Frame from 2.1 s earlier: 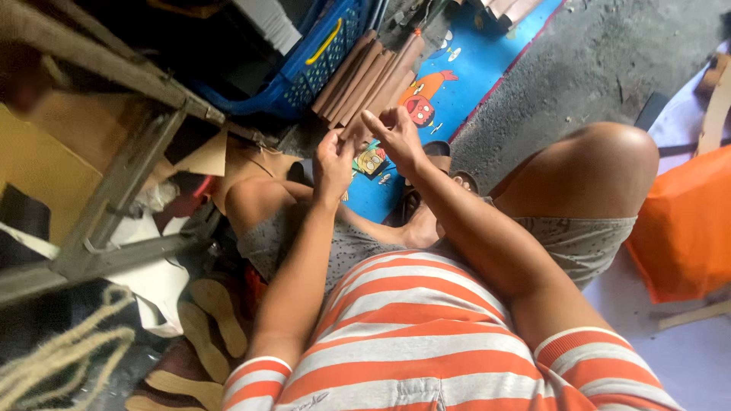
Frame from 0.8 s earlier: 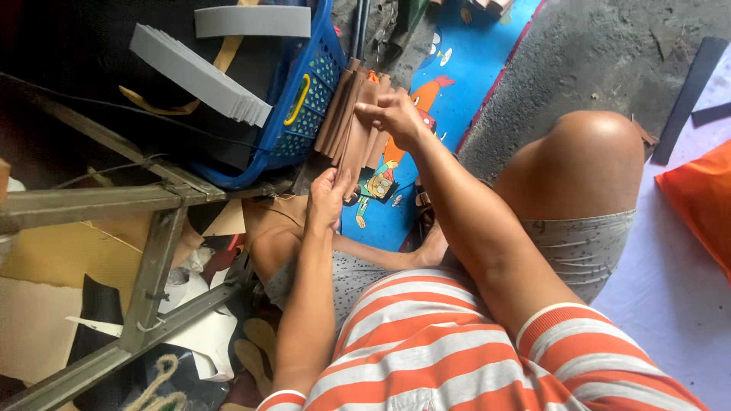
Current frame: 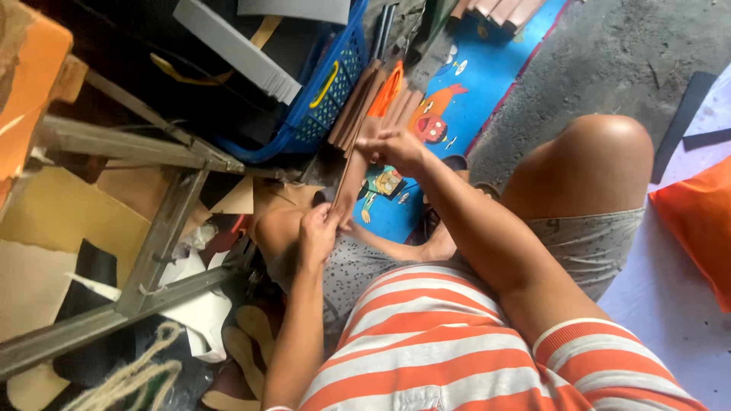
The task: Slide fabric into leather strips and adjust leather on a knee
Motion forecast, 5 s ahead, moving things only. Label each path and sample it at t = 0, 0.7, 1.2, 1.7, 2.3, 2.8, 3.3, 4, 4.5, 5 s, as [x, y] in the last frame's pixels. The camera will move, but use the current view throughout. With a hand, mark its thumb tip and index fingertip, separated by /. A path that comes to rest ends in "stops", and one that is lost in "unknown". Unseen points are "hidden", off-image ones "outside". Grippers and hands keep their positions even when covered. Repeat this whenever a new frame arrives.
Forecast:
tan leather strip: [355, 171] [284, 218] [290, 219] [318, 181] [449, 147] [438, 135] [442, 153] [439, 152] [434, 154] [422, 159]
left hand: [347, 207]/[347, 212] [293, 221]/[287, 215] [286, 214]/[285, 203] [295, 209]/[293, 205] [424, 160]/[436, 134] [402, 135]/[404, 124] [392, 156]/[379, 154] [399, 172]/[394, 175] [394, 167]/[388, 171] [343, 162]/[340, 172]
right hand: [357, 143]/[369, 148] [286, 201]/[279, 195] [286, 204]/[286, 202] [340, 150]/[333, 140] [412, 212]/[430, 142] [475, 124]/[467, 110] [502, 135]/[514, 127] [480, 147]/[495, 137] [485, 146]/[493, 136] [514, 135]/[525, 134]

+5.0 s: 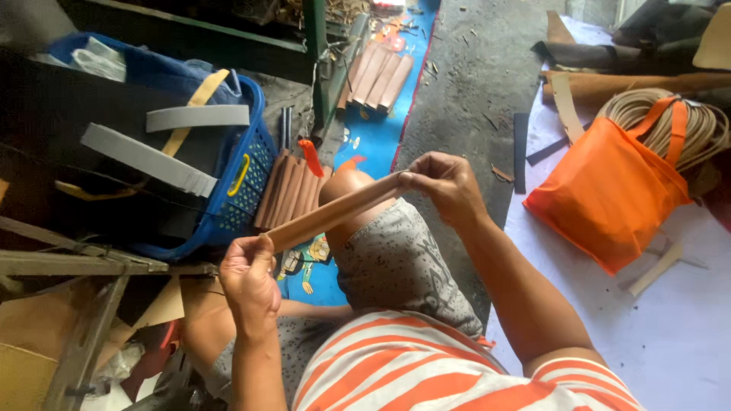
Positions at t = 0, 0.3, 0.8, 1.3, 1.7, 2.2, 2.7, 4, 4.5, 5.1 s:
tan leather strip: [333, 212] [348, 209] [352, 211] [347, 209] [347, 203] [335, 203] [349, 203] [276, 187] [265, 187] [261, 182]
left hand: [266, 234]/[265, 243] [300, 224]/[300, 228] [314, 228]/[314, 231] [291, 232]/[293, 243] [295, 222]/[292, 227] [281, 225]/[281, 235] [297, 224]/[297, 225] [303, 183]/[285, 180] [255, 162]/[252, 163] [292, 178]/[287, 174]
right hand: [396, 177]/[403, 174] [394, 186]/[400, 184] [385, 189]/[389, 185] [400, 183]/[402, 182] [390, 175]/[398, 168] [397, 163]/[393, 168] [397, 176]/[396, 180] [304, 200]/[302, 208] [315, 209]/[315, 217] [299, 223]/[314, 233]

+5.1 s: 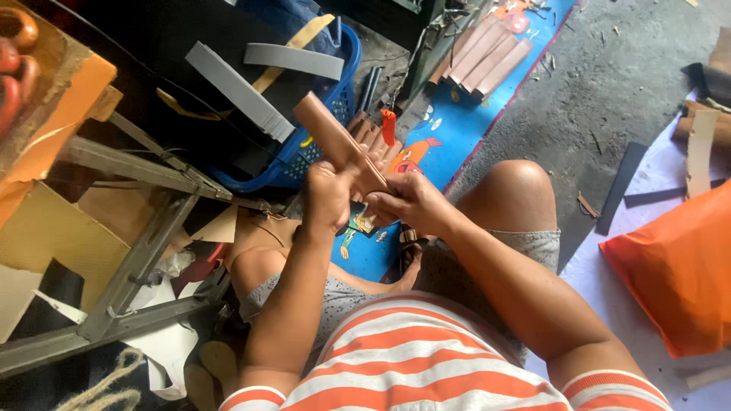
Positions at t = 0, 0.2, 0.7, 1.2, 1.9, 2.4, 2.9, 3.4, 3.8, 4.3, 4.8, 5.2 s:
tan leather strip: [343, 147] [340, 159] [345, 167] [507, 70] [512, 69] stops
tan leather strip: hidden hidden hidden [382, 172] [381, 174] [431, 149] [401, 153] [401, 137] [406, 148] [381, 161] [373, 164] [390, 136]
orange fabric piece: [388, 128] [388, 128] [388, 128] [388, 128] [388, 128] [388, 128] [383, 124] [382, 130] [389, 115] [399, 94] stops
left hand: [373, 151]/[369, 145] [312, 118]/[311, 113] [280, 132]/[295, 104] [344, 206]/[348, 209] [362, 198]/[363, 195] [407, 177]/[405, 176] [388, 129]/[391, 123] [372, 138]/[379, 93] [385, 116]/[394, 103] [393, 104]/[385, 97] [394, 100]/[388, 101] [425, 124]/[409, 113]
right hand: [366, 199]/[378, 214] [371, 206]/[370, 216] [390, 195]/[384, 200] [502, 83]/[500, 82] [446, 126]/[449, 120] [421, 143]/[435, 147] [381, 150]/[386, 144] [381, 126]/[387, 129] [398, 126]/[397, 132] [367, 143]/[367, 143] [379, 105]/[374, 120] [397, 82]/[387, 100]

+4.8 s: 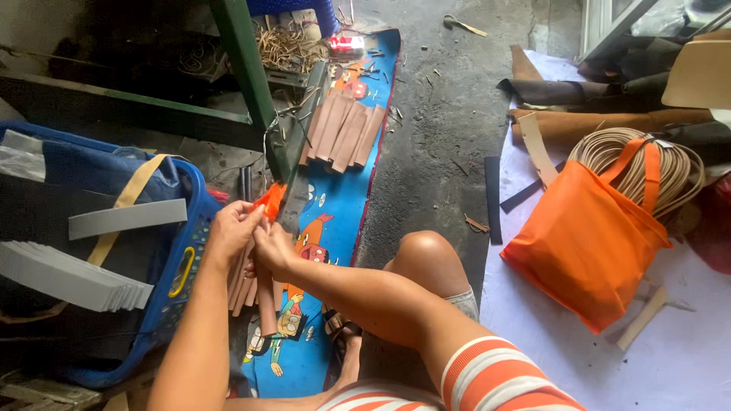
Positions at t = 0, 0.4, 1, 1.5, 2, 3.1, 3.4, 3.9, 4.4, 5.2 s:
tan leather strip: [265, 285] [277, 244] [267, 163] [269, 156] [266, 158] [271, 166] [275, 160] stops
orange fabric piece: [270, 202] [264, 203] [257, 205] [266, 206] [287, 234] [292, 253] [296, 240] [285, 233] [280, 242] [293, 235]
grey insert strip: [128, 217] [128, 217] [128, 217] [128, 217] [128, 217] [160, 203] [326, 171] hidden hidden hidden
left hand: [267, 209]/[263, 209] [296, 237]/[282, 224] [279, 139]/[281, 151] [271, 192]/[262, 192] [263, 289]/[257, 288] [278, 223]/[274, 223] [292, 218]/[291, 207] [286, 218]/[282, 201] [277, 221]/[276, 207] [279, 222]/[278, 220]
right hand: [254, 219]/[257, 232] [267, 187]/[266, 203] [260, 173]/[259, 195] [259, 181]/[264, 180] [257, 174]/[260, 180] [191, 188]/[185, 177] [325, 142]/[317, 101] [278, 209]/[282, 219] [285, 198]/[280, 220] [281, 216]/[287, 216]

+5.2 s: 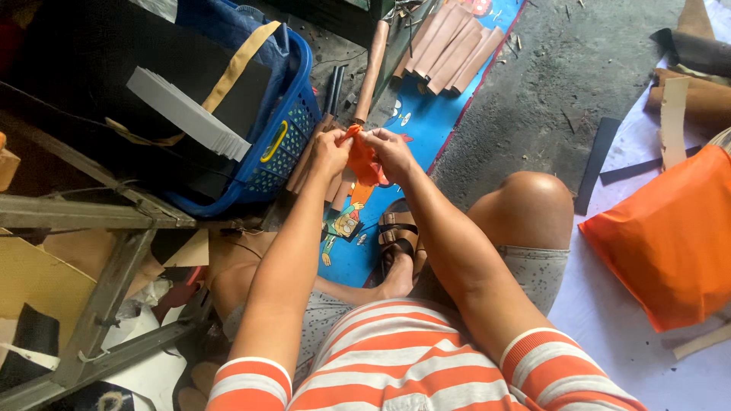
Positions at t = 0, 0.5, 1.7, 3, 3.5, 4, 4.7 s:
tan leather strip: [371, 71] [371, 71] [371, 71] [371, 71] [371, 71] [371, 71] [359, 88]
orange fabric piece: [364, 159] [360, 167] [356, 157] [356, 156] [361, 158] [348, 171] [352, 183]
grey insert strip: hidden hidden hidden hidden [352, 191] [352, 201] [352, 208]
left hand: [354, 141]/[354, 139] [352, 137]/[356, 131] [363, 127]/[359, 126] [360, 123]/[358, 122] [356, 127]/[349, 125] [346, 139]/[351, 140] [360, 147]/[363, 143]
right hand: [361, 134]/[366, 136] [370, 135]/[370, 148] [335, 192]/[343, 187] [372, 133]/[381, 132] [357, 162]/[363, 170] [366, 131]/[367, 137] [366, 86]/[370, 113]

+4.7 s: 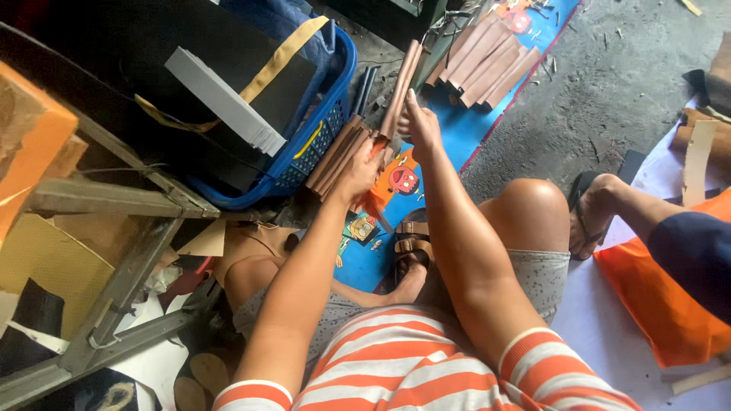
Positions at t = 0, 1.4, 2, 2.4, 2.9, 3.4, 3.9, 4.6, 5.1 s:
tan leather strip: [400, 89] [419, 115] [403, 150] [395, 165] [387, 170] stops
orange fabric piece: [375, 183] [394, 176] [374, 195] [384, 175] [397, 148] [411, 118] stops
grey insert strip: [375, 209] [394, 205] [361, 217] [362, 220] hidden hidden hidden hidden hidden
left hand: [389, 148]/[392, 144] [395, 183]/[400, 180] [366, 213]/[364, 207] [363, 221]/[358, 219] [360, 222]/[353, 223] [363, 220]/[358, 213] [367, 220]/[367, 216] [373, 225]/[366, 221] [363, 209]/[367, 217]
right hand: [407, 89]/[404, 115] [403, 168]/[408, 171] [387, 200]/[392, 205] [377, 219]/[383, 222] [372, 228]/[376, 232] [366, 228]/[373, 230] [374, 200]/[377, 207] [369, 204]/[375, 208] [365, 196]/[369, 198]

